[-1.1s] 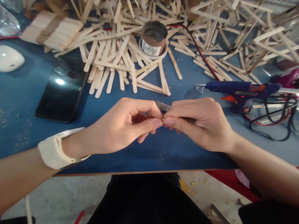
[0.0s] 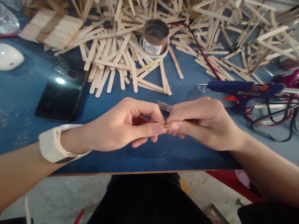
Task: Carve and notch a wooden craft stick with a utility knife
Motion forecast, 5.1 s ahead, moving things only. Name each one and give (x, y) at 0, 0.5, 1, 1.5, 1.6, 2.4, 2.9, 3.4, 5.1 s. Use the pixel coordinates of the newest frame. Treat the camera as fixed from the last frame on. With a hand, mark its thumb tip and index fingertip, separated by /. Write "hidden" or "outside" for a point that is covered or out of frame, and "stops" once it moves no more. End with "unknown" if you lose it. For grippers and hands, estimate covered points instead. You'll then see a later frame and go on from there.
wooden craft stick: (165, 128) (168, 135) (168, 136) (150, 124) (150, 122) (163, 114) (147, 110) (149, 107) hidden
left hand: (174, 139)/(163, 137) (169, 137)/(162, 145) (170, 139)/(162, 147) (161, 124)/(159, 132) (159, 122)/(158, 128) (164, 120)/(164, 122) (169, 111)/(154, 122) (163, 112)/(149, 119) unknown
right hand: (166, 131)/(170, 137) (170, 141)/(172, 145) (169, 140)/(171, 146) (166, 121)/(168, 133) (165, 119)/(168, 132) (171, 113)/(169, 122) (173, 113)/(170, 124) (236, 190)/(260, 197) (231, 168)/(223, 156)

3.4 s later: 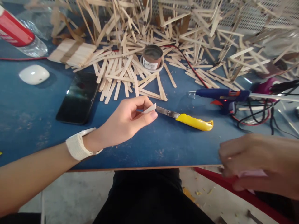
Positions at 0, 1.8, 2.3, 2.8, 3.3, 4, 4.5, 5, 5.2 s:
yellow utility knife: (185, 119) (185, 119) (185, 119) (185, 119) (181, 116) (161, 104) (162, 111) (162, 115) (161, 118)
wooden craft stick: (149, 110) hidden hidden (51, 89) (155, 106) (139, 96) (143, 103) (150, 106) (148, 111)
right hand: (222, 175)/(241, 179) (203, 144)/(203, 141) (208, 158)/(200, 142) (208, 155)/(199, 144) (174, 118)/(174, 111) (158, 109)/(157, 109) (154, 115)/(156, 113) (153, 119)/(151, 113) (152, 123)/(150, 117)

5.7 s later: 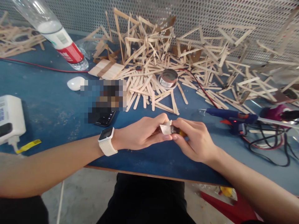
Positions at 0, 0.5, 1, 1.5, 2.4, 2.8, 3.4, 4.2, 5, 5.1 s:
yellow utility knife: (179, 131) (180, 133) (181, 133) (180, 133) (180, 134) (180, 135) (179, 135) (182, 132) (187, 128) (187, 129)
wooden craft stick: (169, 123) (168, 124) (170, 125) (170, 125) hidden hidden hidden hidden (175, 117) (174, 120)
left hand: (171, 139)/(161, 133) (174, 139)/(161, 133) (174, 141)/(162, 136) (173, 145)/(161, 136) (115, 108)/(105, 91) (116, 106)/(103, 89) (112, 101)/(100, 92) (120, 78)/(112, 92) (177, 129)/(170, 133) (177, 133)/(169, 134)
right hand: (171, 136)/(169, 131) (170, 136)/(171, 134) (172, 138)/(172, 136) (169, 136)/(171, 134) (169, 137)/(169, 134) (169, 137)/(169, 134) (169, 137)/(168, 135) (171, 135)/(170, 132) (178, 132)/(176, 127) (178, 134)/(175, 127)

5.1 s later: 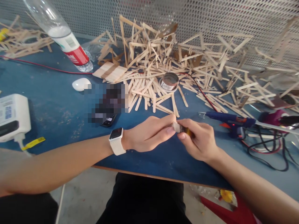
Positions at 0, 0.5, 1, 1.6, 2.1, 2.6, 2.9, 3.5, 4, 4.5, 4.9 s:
yellow utility knife: (187, 131) (188, 134) (188, 135) (188, 131) (186, 126) (187, 127) (187, 128) (186, 128) (187, 129) (185, 123) (184, 122)
wooden craft stick: (174, 121) (174, 125) (175, 126) (174, 122) (174, 115) (174, 116) (175, 117) (174, 117) (174, 117) (173, 110) (172, 109)
left hand: (177, 134)/(169, 135) (177, 144)/(167, 136) (180, 146)/(169, 137) (181, 135)/(167, 133) (178, 126)/(167, 128) (181, 128)/(167, 129) (181, 131)/(168, 130) (181, 131)/(167, 130) (180, 129)/(166, 130) (178, 119)/(168, 125) (178, 120)/(168, 123)
right hand: (178, 135)/(175, 129) (179, 139)/(175, 131) (178, 139)/(178, 137) (175, 133)/(177, 132) (175, 126)/(176, 127) (175, 127)/(176, 127) (176, 129)/(176, 129) (175, 128)/(176, 128) (174, 128)/(176, 127) (172, 121)/(175, 124) (171, 120)/(175, 123)

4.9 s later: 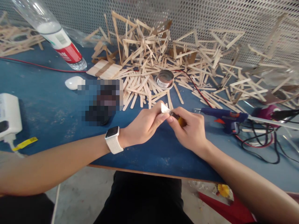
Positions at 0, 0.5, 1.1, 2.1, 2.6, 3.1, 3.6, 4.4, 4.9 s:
yellow utility knife: (178, 118) (179, 123) (180, 127) (180, 127) (181, 129) (181, 129) (181, 129) (182, 128) (183, 123)
wooden craft stick: (166, 106) (167, 111) (168, 116) (168, 118) (169, 121) (170, 120) (169, 121) (169, 119) (168, 113)
left hand: (172, 116)/(162, 120) (173, 124)/(162, 125) (175, 132)/(163, 126) (175, 132)/(163, 129) (176, 136)/(162, 130) (177, 135)/(162, 131) (178, 138)/(164, 131) (176, 133)/(162, 132) (174, 126)/(161, 130)
right hand: (165, 117)/(170, 120) (168, 123)/(171, 125) (168, 127)/(170, 126) (168, 129)/(171, 126) (169, 131)/(170, 127) (170, 131)/(170, 129) (171, 133)/(171, 129) (169, 130)/(171, 128) (169, 123)/(171, 122)

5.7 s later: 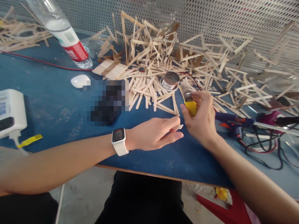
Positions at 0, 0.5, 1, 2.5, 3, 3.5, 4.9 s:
yellow utility knife: (191, 106) (179, 96) (178, 99) (183, 96) (188, 95) (191, 98) (183, 117)
wooden craft stick: (179, 127) (181, 130) (181, 128) (179, 132) (178, 129) (170, 107) (173, 105)
left hand: (185, 138)/(170, 134) (177, 136)/(173, 137) (175, 133)/(173, 136) (172, 132)/(172, 137) (172, 130)/(173, 134) (170, 111)/(168, 117) (177, 116)/(172, 119)
right hand: (183, 106)/(189, 92) (177, 94)/(177, 85) (173, 99)/(174, 92) (183, 90)/(180, 84) (183, 92)/(181, 88) (185, 99)/(178, 96) (175, 117)/(171, 110)

